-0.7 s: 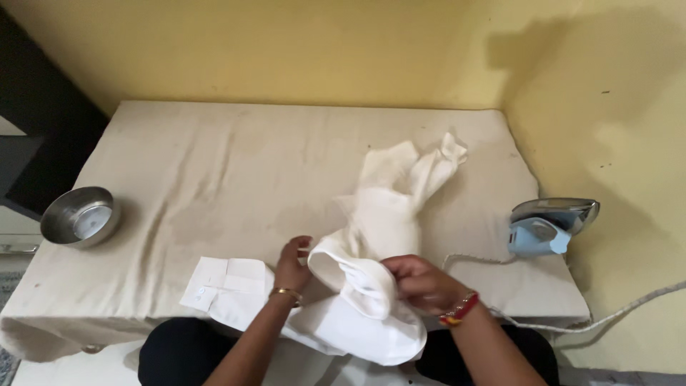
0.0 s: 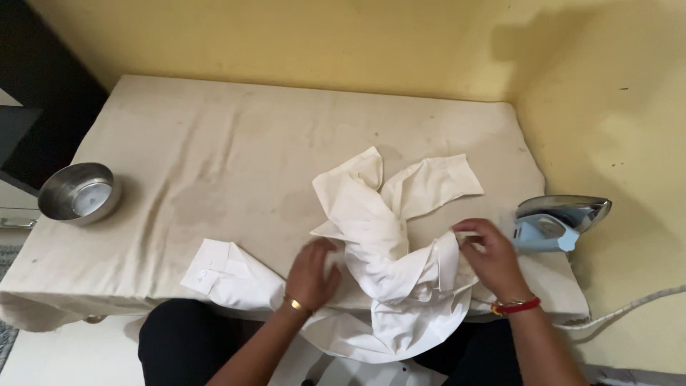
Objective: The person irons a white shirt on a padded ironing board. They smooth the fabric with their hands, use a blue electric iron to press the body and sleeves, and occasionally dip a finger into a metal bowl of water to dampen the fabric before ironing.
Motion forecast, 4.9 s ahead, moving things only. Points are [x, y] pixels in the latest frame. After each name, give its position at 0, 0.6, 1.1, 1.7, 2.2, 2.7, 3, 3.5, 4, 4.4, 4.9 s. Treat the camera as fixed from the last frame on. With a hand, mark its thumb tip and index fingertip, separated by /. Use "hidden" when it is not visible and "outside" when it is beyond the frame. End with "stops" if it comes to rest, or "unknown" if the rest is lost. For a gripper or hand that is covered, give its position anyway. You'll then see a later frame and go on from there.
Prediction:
white shirt: [386, 268] [392, 256] [421, 281] [519, 269] [426, 277] [431, 277] [426, 284] [429, 284] [421, 276] [417, 272] [403, 230]
left hand: [337, 269]/[336, 248] [410, 290]/[399, 280] [408, 208]/[401, 194] [281, 170]/[282, 140] [246, 218]/[250, 199] [248, 230]/[246, 225] [221, 203]/[219, 211] [274, 252]/[274, 219] [181, 174]/[179, 169] [174, 175]/[175, 169] [141, 128]/[145, 126]
right hand: [463, 244]/[460, 228] [427, 277]/[414, 261] [434, 198]/[433, 195] [659, 202]/[657, 199] [488, 230]/[496, 232] [519, 239]/[520, 239] [526, 248]/[528, 251] [518, 244]/[521, 242] [528, 241]/[522, 247] [529, 232]/[526, 236] [484, 192]/[488, 202]

